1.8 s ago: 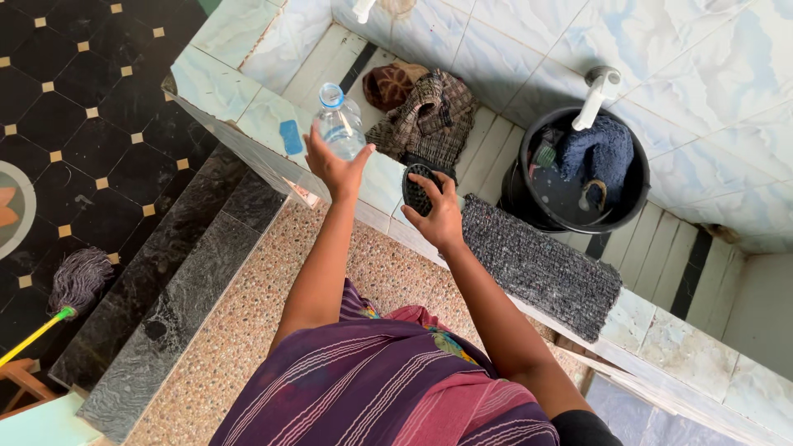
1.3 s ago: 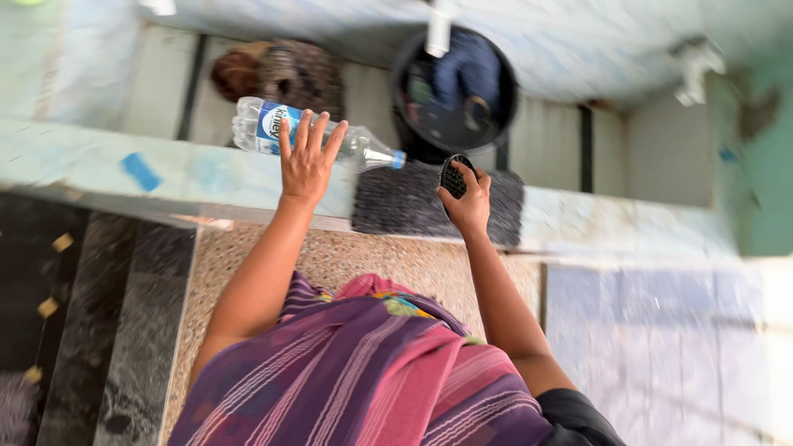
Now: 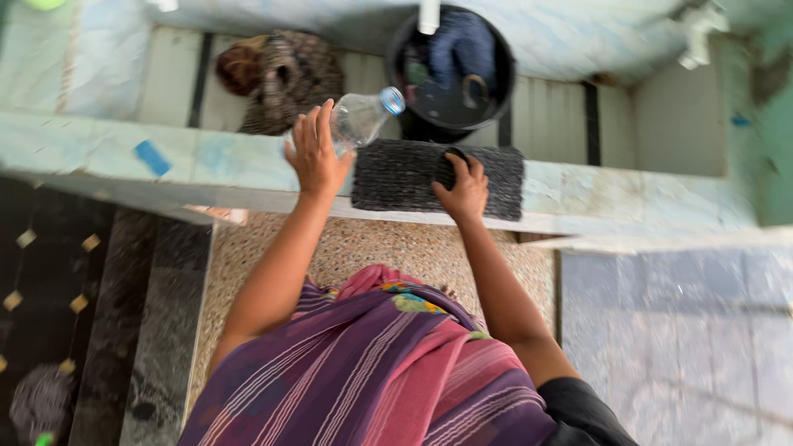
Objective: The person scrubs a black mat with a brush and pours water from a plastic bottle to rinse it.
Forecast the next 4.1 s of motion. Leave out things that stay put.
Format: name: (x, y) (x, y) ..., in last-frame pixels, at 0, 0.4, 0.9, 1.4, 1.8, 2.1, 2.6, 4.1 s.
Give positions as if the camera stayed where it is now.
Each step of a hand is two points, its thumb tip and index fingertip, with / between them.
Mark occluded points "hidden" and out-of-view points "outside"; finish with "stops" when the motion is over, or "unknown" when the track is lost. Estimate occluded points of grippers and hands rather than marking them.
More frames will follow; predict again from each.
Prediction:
clear plastic water bottle: (347, 124) (318, 131) (293, 144) (297, 144) (238, 135) (198, 102) (144, 20) (219, 71)
black oval scrub brush: (457, 167) (435, 160) (435, 160) (435, 157) (450, 155) stops
left hand: (349, 156)/(327, 111) (344, 151)/(296, 119) (325, 156)/(266, 138) (324, 156)/(268, 141) (261, 138)/(200, 129) (219, 109)/(170, 87) (154, 33)/outside (216, 75)/(195, 53)
right hand: (436, 186)/(450, 154) (421, 182)/(429, 148) (422, 178)/(427, 146) (420, 173)/(427, 143) (380, 145)/(399, 107) (231, 134)/(216, 68) (196, 53)/(183, 4) outside

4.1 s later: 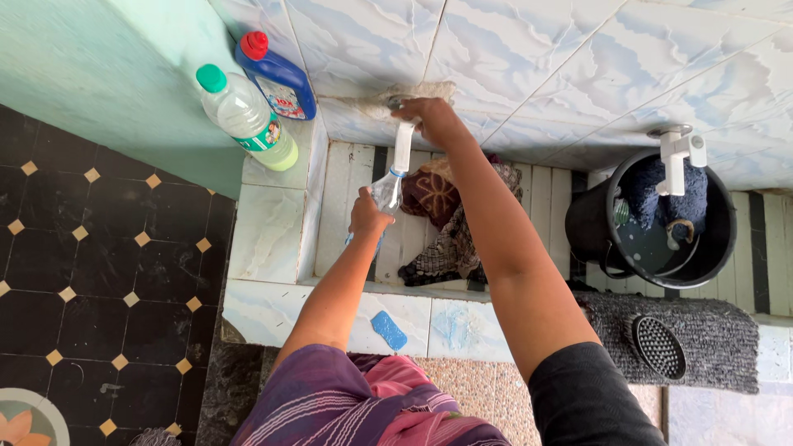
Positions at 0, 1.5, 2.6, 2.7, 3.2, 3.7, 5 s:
clear plastic water bottle: (380, 202) (357, 229) (376, 232) (377, 234) (375, 247) (375, 240) (380, 237)
left hand: (392, 222)/(367, 193) (369, 165)/(371, 153) (389, 143)/(378, 152) (389, 142)/(378, 151) (398, 150)/(384, 157) (402, 143)/(386, 153) (403, 137)/(390, 148)
right hand: (424, 126)/(394, 111) (368, 171)/(377, 171) (374, 179)/(377, 171) (376, 180)/(380, 170) (368, 183)/(382, 171) (375, 177)/(389, 165) (376, 174)/(389, 161)

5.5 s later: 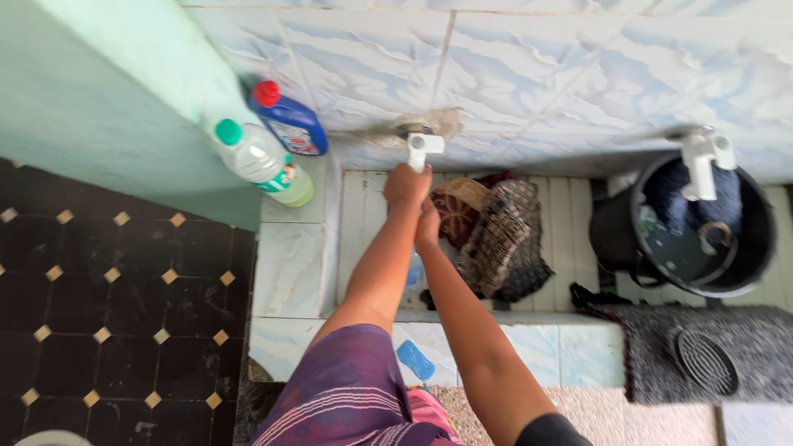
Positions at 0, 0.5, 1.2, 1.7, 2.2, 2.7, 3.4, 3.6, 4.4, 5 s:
clear plastic water bottle: (414, 263) (411, 256) (409, 267) (409, 265) (425, 308) (495, 407) (643, 348) (635, 334) (643, 317) (647, 313)
left hand: (429, 167)/(415, 177) (407, 227)/(409, 201) (420, 218)/(413, 208) (417, 234)/(412, 225) (424, 272)/(416, 256) (517, 347)/(514, 334) (679, 327)/(680, 320) (678, 323)/(678, 316) (680, 312)/(682, 308) (686, 321)/(688, 309)
right hand: (418, 202)/(415, 190) (410, 205)/(416, 206) (429, 170)/(432, 146) (444, 198)/(443, 183) (521, 305)/(516, 297) (561, 350)/(550, 340) (677, 297)/(666, 303) (680, 290)/(671, 301) (638, 307)/(641, 307) (645, 303)/(651, 306)

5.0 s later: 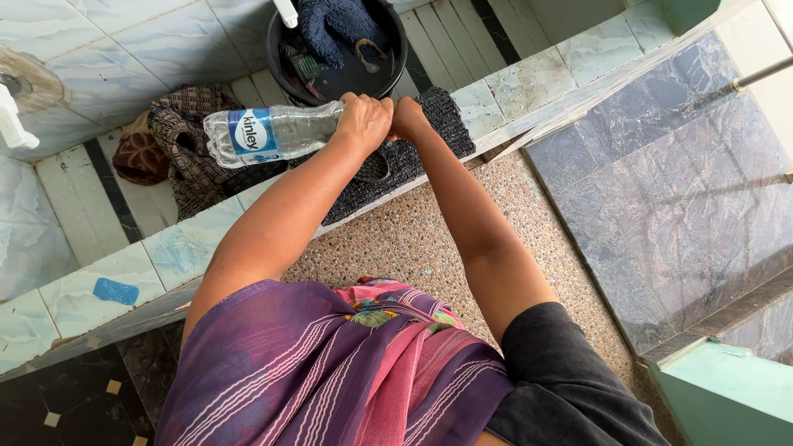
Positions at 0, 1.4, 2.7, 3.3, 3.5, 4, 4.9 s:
clear plastic water bottle: (275, 133) (172, 209) (6, 325) (13, 315) stops
black oval scrub brush: (374, 165) (374, 165) (374, 165) (352, 149) (326, 145) (230, 237) (310, 153)
left hand: (383, 121)/(375, 109) (165, 158)/(130, 155) outside (235, 265)/(229, 248) (254, 257)/(249, 241) (216, 306)/(199, 292) (279, 271)/(278, 255)
right hand: (383, 131)/(391, 130) (305, 137)/(296, 139) (180, 268)/(164, 267) (347, 157)/(347, 127) (331, 165)/(327, 130) (256, 251)/(228, 242) (311, 175)/(305, 149)

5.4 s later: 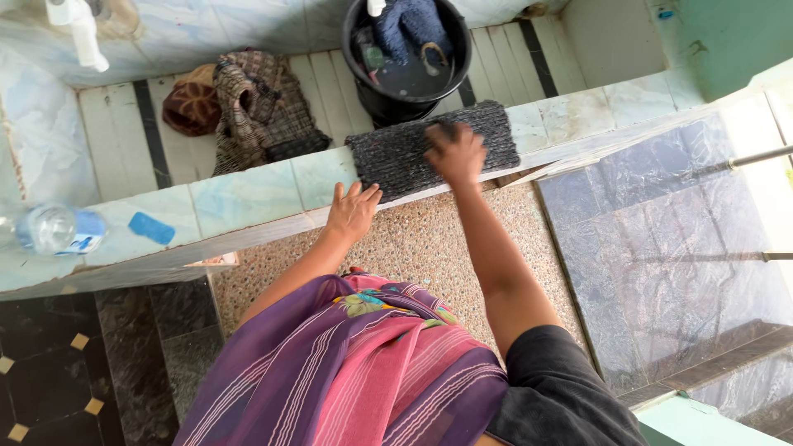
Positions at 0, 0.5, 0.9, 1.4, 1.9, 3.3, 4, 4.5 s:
black oval scrub brush: (446, 136) (404, 151) (496, 123) (500, 121) (485, 127) (494, 145) (468, 138) (479, 137)
left hand: (371, 211)/(381, 191) (372, 208)/(381, 191) (367, 207)/(381, 193) (364, 204)/(378, 195) (389, 153)/(393, 159) (394, 116)/(394, 112) (375, 194)/(382, 173) (370, 201)/(377, 184)
right hand: (431, 157)/(433, 134) (394, 171)/(389, 143) (469, 131)/(495, 113) (473, 137)/(482, 114) (466, 143)/(479, 117) (456, 91)/(470, 61) (446, 155)/(464, 118) (458, 150)/(473, 123)

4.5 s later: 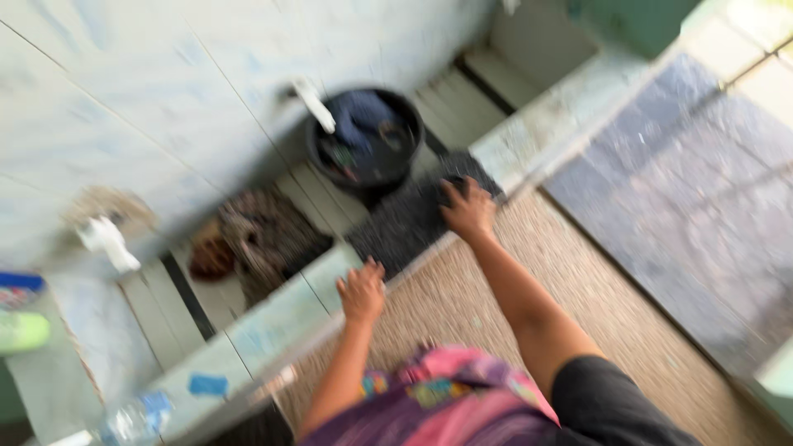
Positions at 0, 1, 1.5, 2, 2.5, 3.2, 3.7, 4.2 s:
black oval scrub brush: (456, 192) (401, 228) (476, 166) (422, 191) (379, 246) (389, 243) (464, 192) (478, 170)
left hand: (381, 285)/(381, 268) (383, 275)/(365, 247) (375, 279)/(358, 253) (367, 284)/(352, 260) (376, 283)/(359, 256) stops
right hand: (442, 212)/(445, 183) (401, 244)/(407, 213) (457, 184)/(463, 156) (415, 210)/(408, 185) (385, 260)/(375, 232) (391, 262)/(383, 233) (451, 209)/(464, 183) (468, 192)/(463, 169)

